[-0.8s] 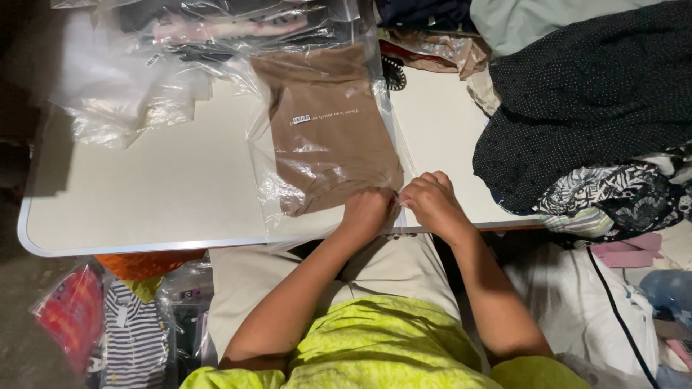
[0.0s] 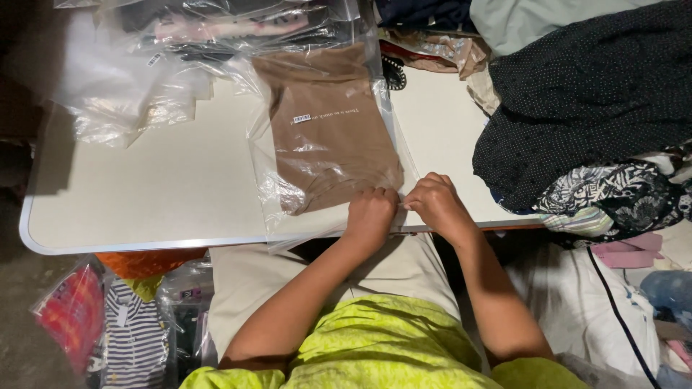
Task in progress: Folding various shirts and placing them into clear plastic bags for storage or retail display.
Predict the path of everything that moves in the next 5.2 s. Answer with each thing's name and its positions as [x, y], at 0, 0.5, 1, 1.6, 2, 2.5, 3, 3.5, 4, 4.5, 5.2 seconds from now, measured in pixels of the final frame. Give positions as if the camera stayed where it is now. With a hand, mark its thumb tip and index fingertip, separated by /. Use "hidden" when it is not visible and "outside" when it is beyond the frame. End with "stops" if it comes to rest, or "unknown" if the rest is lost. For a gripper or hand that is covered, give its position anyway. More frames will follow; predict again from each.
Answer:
left hand: [386, 209]/[388, 204] [389, 210]/[389, 208] [392, 208]/[389, 207] [392, 210]/[389, 209] [391, 214]/[392, 209] [379, 211]/[374, 209] [377, 213]/[375, 213] [360, 218]/[359, 212] [366, 213]/[361, 212] [360, 215]/[359, 211] [357, 216]/[351, 215]
right hand: [408, 206]/[409, 205] [409, 206]/[407, 203] [406, 211]/[403, 203] [408, 203]/[407, 206] [428, 204]/[431, 202] [397, 208]/[398, 199] [397, 205]/[393, 209] [395, 206]/[394, 205] [383, 205]/[377, 209] [381, 207]/[378, 209] [374, 210]/[365, 211]

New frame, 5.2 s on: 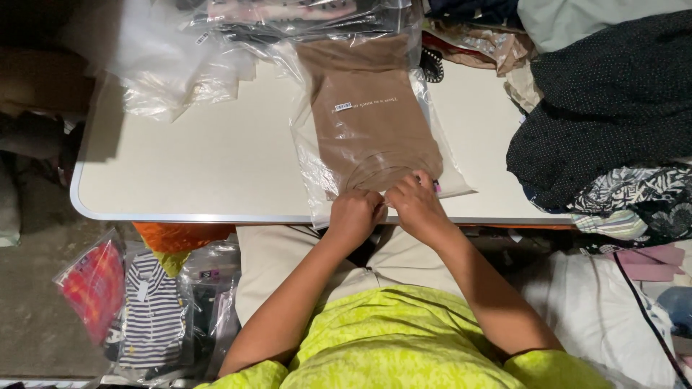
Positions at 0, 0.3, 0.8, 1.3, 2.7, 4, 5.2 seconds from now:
brown shirt in clear plastic bag: [370, 122] [371, 123] [370, 122] [372, 122] [374, 123] [376, 125] [381, 147]
left hand: [381, 208]/[376, 206] [373, 207]/[369, 206] [374, 210]/[368, 209] [362, 214]/[356, 208] [357, 213]/[350, 213] [345, 211]/[342, 213] [355, 235]/[344, 235]
right hand: [399, 202]/[391, 203] [404, 202]/[393, 200] [388, 203]/[384, 206] [386, 207]/[385, 206] [374, 207]/[367, 210] [373, 206]/[366, 208] [486, 200]/[488, 198]

